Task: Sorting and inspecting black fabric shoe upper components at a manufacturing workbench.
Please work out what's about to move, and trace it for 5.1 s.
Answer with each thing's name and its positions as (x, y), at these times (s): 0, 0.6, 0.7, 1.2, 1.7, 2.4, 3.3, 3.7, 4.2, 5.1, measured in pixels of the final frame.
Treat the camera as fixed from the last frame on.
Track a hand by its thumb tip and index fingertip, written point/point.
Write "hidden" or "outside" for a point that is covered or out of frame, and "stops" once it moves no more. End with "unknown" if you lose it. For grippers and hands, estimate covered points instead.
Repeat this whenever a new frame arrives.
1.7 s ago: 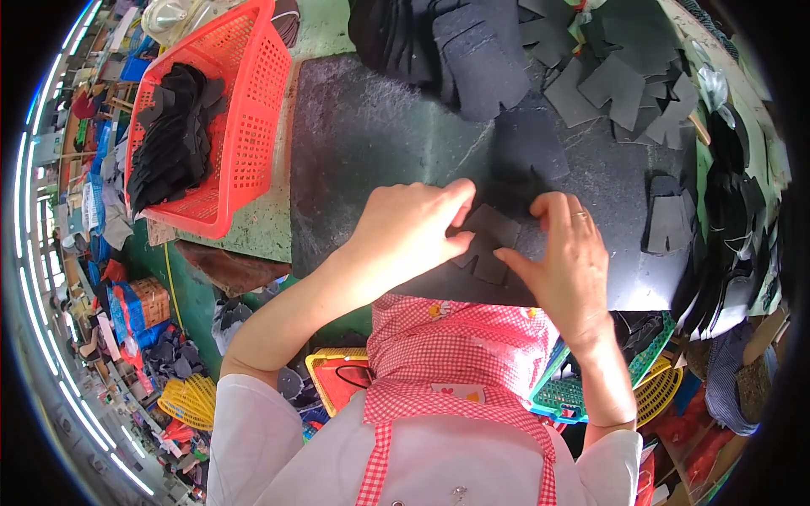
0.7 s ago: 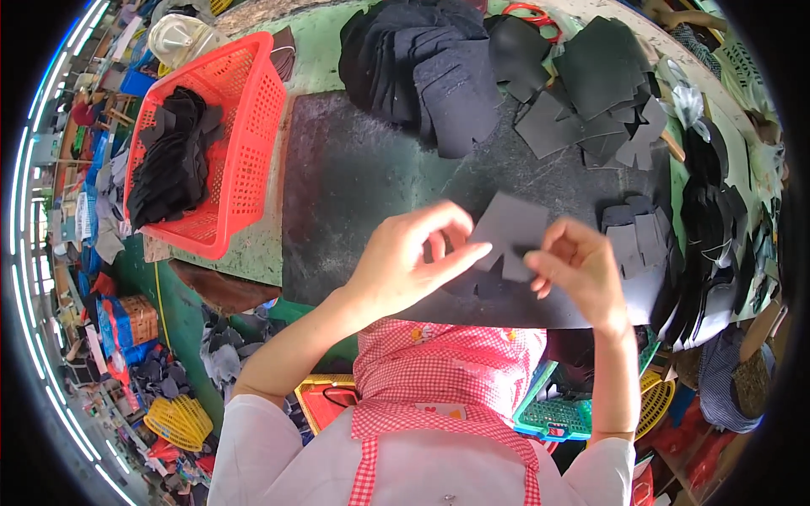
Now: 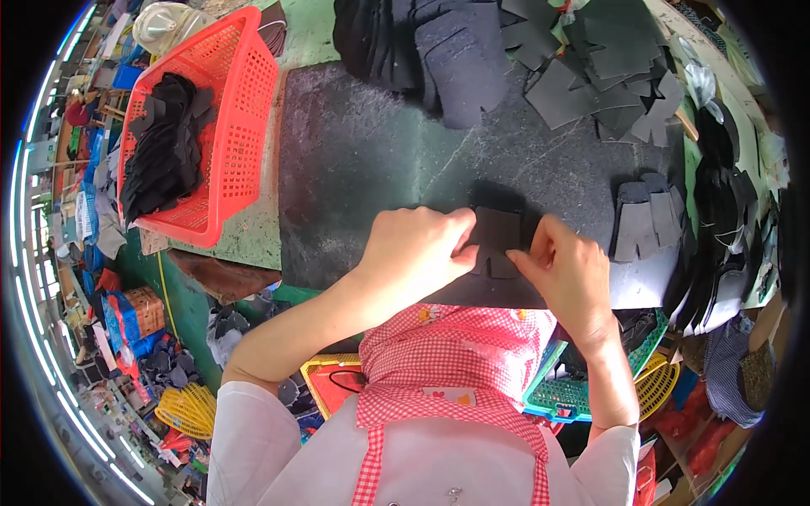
gray notched piece: (496, 242) (632, 230) hidden hidden hidden hidden hidden hidden hidden hidden
gray notched piece: (559, 92) (559, 92) (559, 92) (562, 153) (476, 64) (514, 117) (495, 198) (479, 216) (463, 246) (470, 244)
black fabric shoe piece: (499, 202) (626, 197) hidden hidden hidden hidden hidden hidden hidden hidden
black fabric shoe piece: (463, 72) (471, 59) (480, 72) (406, 124) (429, 132) (426, 160) (483, 253) (483, 253) (483, 253) (468, 207)
left hand: (464, 249)/(446, 242) (456, 67)/(431, 8) (461, 72)/(454, 27) (403, 115)/(391, 76) (427, 131)/(413, 92) (427, 180)/(439, 142) (482, 226)/(466, 217) (466, 230)/(439, 231) (436, 248)/(424, 247) (431, 252)/(427, 236)
right hand: (515, 266)/(530, 251) (646, 170)/(649, 159) (598, 126)/(595, 102) (575, 149)/(585, 146) (490, 49)/(498, 66) (547, 92)/(531, 105) (522, 198)/(520, 194) (571, 139)/(574, 121) (489, 250)/(498, 251) (495, 234)/(509, 216)

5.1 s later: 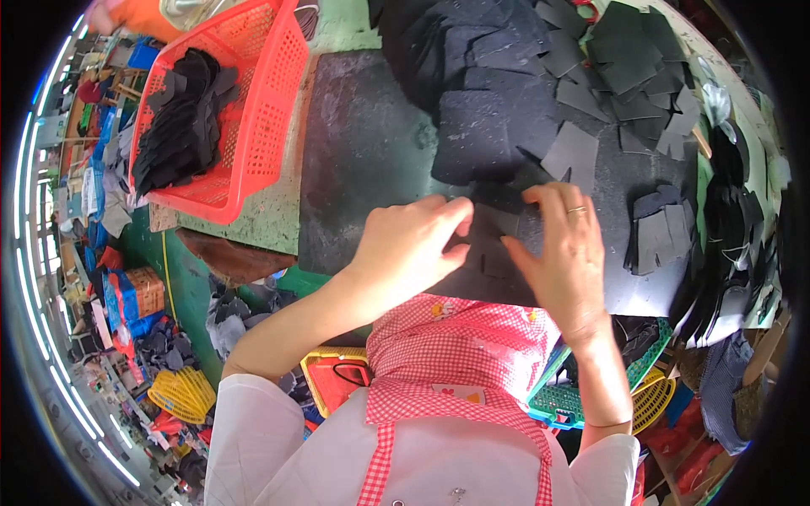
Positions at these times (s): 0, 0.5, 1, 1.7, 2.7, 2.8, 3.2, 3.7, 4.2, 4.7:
gray notched piece: (492, 240) (567, 232) (630, 224) (630, 224) (630, 224) (630, 224) (630, 224) (630, 224) hidden hidden
gray notched piece: (572, 154) (572, 154) (520, 148) (480, 236) (520, 243) (507, 248) (476, 247) (516, 253) (623, 248) (623, 248)
black fabric shoe piece: (471, 137) (488, 125) (461, 139) (482, 209) (482, 209) (482, 209) (482, 209) (530, 214) (625, 208) (625, 208)
bunch of black fabric shoe pieces: hidden hidden hidden (516, 132) (516, 132) (516, 132) (516, 132) (516, 132) (495, 120) (481, 151)
left hand: (453, 245)/(451, 229) (489, 176)/(507, 154) (460, 197)/(458, 178) (457, 250)/(437, 256) (451, 210)/(433, 201) (466, 239)/(448, 231) (458, 249)/(438, 251) (474, 176)/(439, 138) (454, 118)/(441, 88) (464, 145)/(457, 110)
right hand: (518, 232)/(533, 216) (589, 165)/(611, 135) (534, 144)/(540, 150) (498, 236)/(510, 244) (541, 239)/(555, 228) (525, 245)/(538, 232) (498, 255)/(508, 262) (540, 266)/(560, 232) (640, 71)/(664, 51) (662, 80)/(674, 65)

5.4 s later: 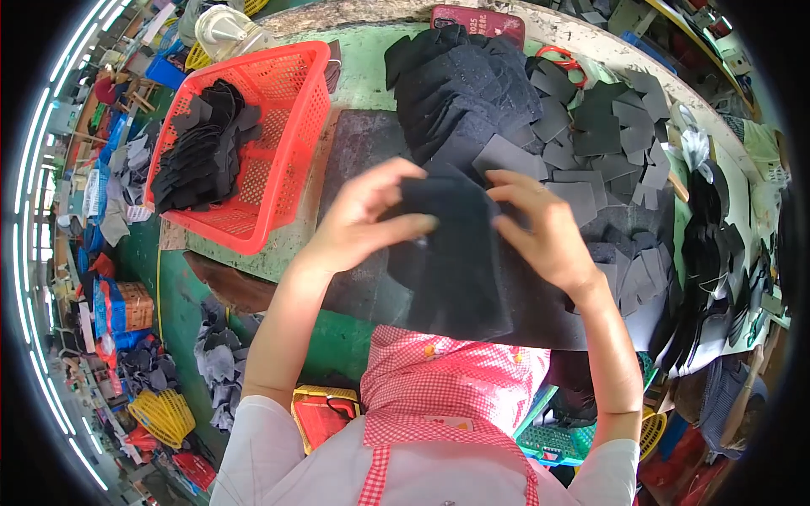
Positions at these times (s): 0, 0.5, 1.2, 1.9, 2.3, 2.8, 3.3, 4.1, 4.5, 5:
gray notched piece: hidden hidden hidden hidden hidden hidden hidden (537, 226) (465, 277) (464, 276)
bunch of black fabric shoe pieces: (449, 253) (466, 246) (462, 248) (472, 214) (445, 202) (448, 222) stops
left hand: (430, 230)/(431, 190) (432, 245)/(438, 221) (419, 373)/(414, 370) (444, 208)/(441, 211) (397, 188)/(406, 188) (548, 265)/(570, 222) (595, 230)/(595, 207) (511, 222)/(497, 226) (444, 289)/(426, 291) (441, 276)/(444, 254)
right hand: (502, 218)/(492, 198) (507, 232)/(506, 219) (535, 199)/(536, 178) (542, 187)/(553, 174) (618, 168)/(612, 169) (625, 172)/(624, 162) (663, 142)/(656, 124) (527, 248)/(534, 238) (484, 291)/(496, 299) (489, 285)/(503, 261)

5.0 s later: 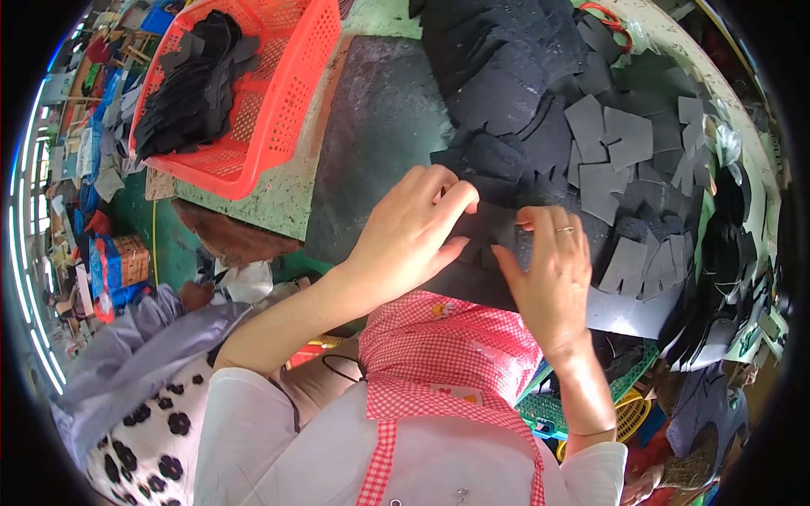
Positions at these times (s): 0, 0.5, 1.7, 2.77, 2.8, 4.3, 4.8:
gray notched piece: (487, 234) hidden (629, 261) hidden hidden hidden hidden
gray notched piece: (604, 190) (604, 190) (495, 211) (631, 255) stops
gray notched piece: hidden hidden hidden hidden hidden (508, 225) (513, 253)
left hand: (458, 231)/(466, 206) (479, 246)/(506, 216) (474, 207)/(458, 204) (559, 222)/(578, 168) (563, 219)/(579, 163) (462, 214)/(451, 211) (490, 251)/(475, 244)
right hand: (510, 246)/(530, 221) (605, 223)/(625, 187) (516, 226)/(526, 237) (620, 163)/(635, 159) (617, 162)/(632, 154) (533, 235)/(542, 244) (538, 251)/(550, 261)

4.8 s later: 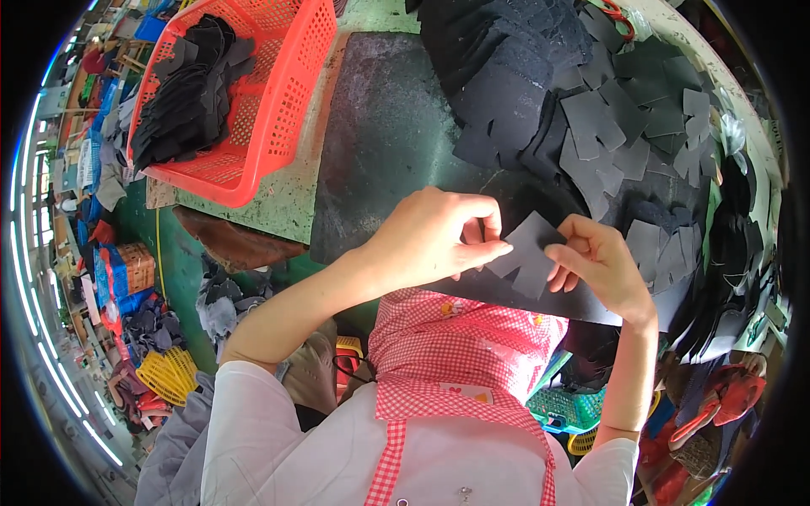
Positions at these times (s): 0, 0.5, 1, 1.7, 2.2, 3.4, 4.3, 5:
gray notched piece: (526, 253) (521, 244) (532, 265) (644, 265) (644, 265) hidden hidden hidden
gray notched piece: hidden hidden hidden hidden (671, 138) (588, 180) (489, 236) (521, 231)
gray notched piece: hidden hidden hidden hidden hidden (662, 149) (604, 168) (604, 168)
black fabric shoe piece: hidden hidden (507, 115) (507, 115) (510, 108) hidden (503, 193) (532, 194)
left hand: (501, 249)/(486, 242) (490, 243)/(473, 237) (490, 266)/(494, 224) (498, 249)/(532, 232) (505, 148)/(534, 118) (568, 184)/(553, 190) (477, 235)/(454, 237) (485, 202)/(463, 189)
right hand: (549, 249)/(561, 257) (534, 239)/(548, 246) (545, 247)/(564, 219) (599, 134)/(616, 105) (683, 127)/(680, 105) (660, 156)/(648, 122) (516, 254)/(520, 263) (536, 246)/(566, 210)

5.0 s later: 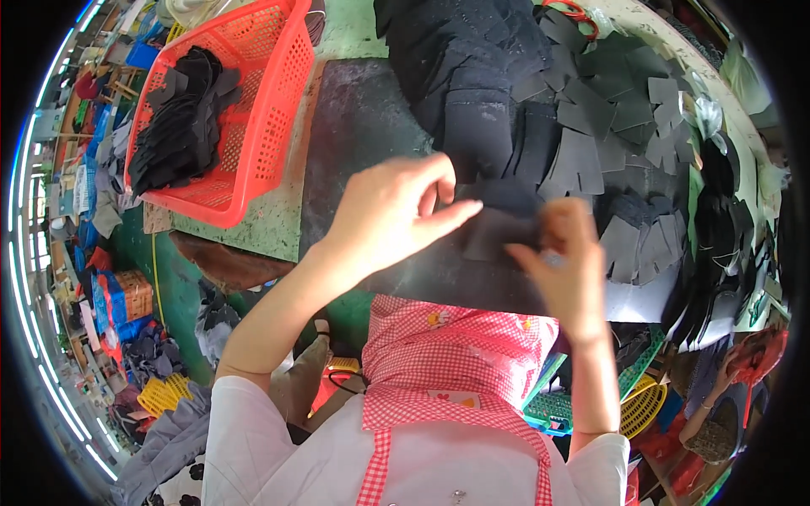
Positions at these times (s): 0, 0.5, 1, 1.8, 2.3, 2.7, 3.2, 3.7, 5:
gray notched piece: (576, 163) (577, 160) (541, 196) (494, 211) (464, 237) (465, 234) (613, 258) hidden hidden
gray notched piece: hidden hidden hidden (599, 237) (633, 223) (633, 223) (638, 222) hidden (643, 217)
gray notched piece: hidden hidden hidden hidden hidden hidden hidden (551, 182) (515, 232)
black fabric shoe piece: (478, 133) (458, 126) (470, 167) (484, 261) (484, 261) (468, 196) hidden hidden hidden
small stack of black fabric shoe pieces: (535, 145) (535, 145) (535, 145) (535, 145) (535, 145) (535, 145) (544, 133) (513, 206) (511, 275)
left hand: (459, 211)/(436, 200) (464, 211)/(484, 174) (463, 144)/(483, 136) (453, 226)/(436, 226) (439, 244)/(417, 249) (436, 241)/(418, 225) (560, 195)/(575, 155) (499, 263)/(523, 235) (491, 259)/(469, 262)
right hand: (515, 251)/(541, 212) (567, 168)/(591, 150) (564, 179)/(533, 159) (601, 200)/(574, 198) (486, 254)/(493, 256) (481, 252)/(507, 227) (657, 225)/(659, 223) (574, 195)/(576, 183) (530, 250)/(530, 249)

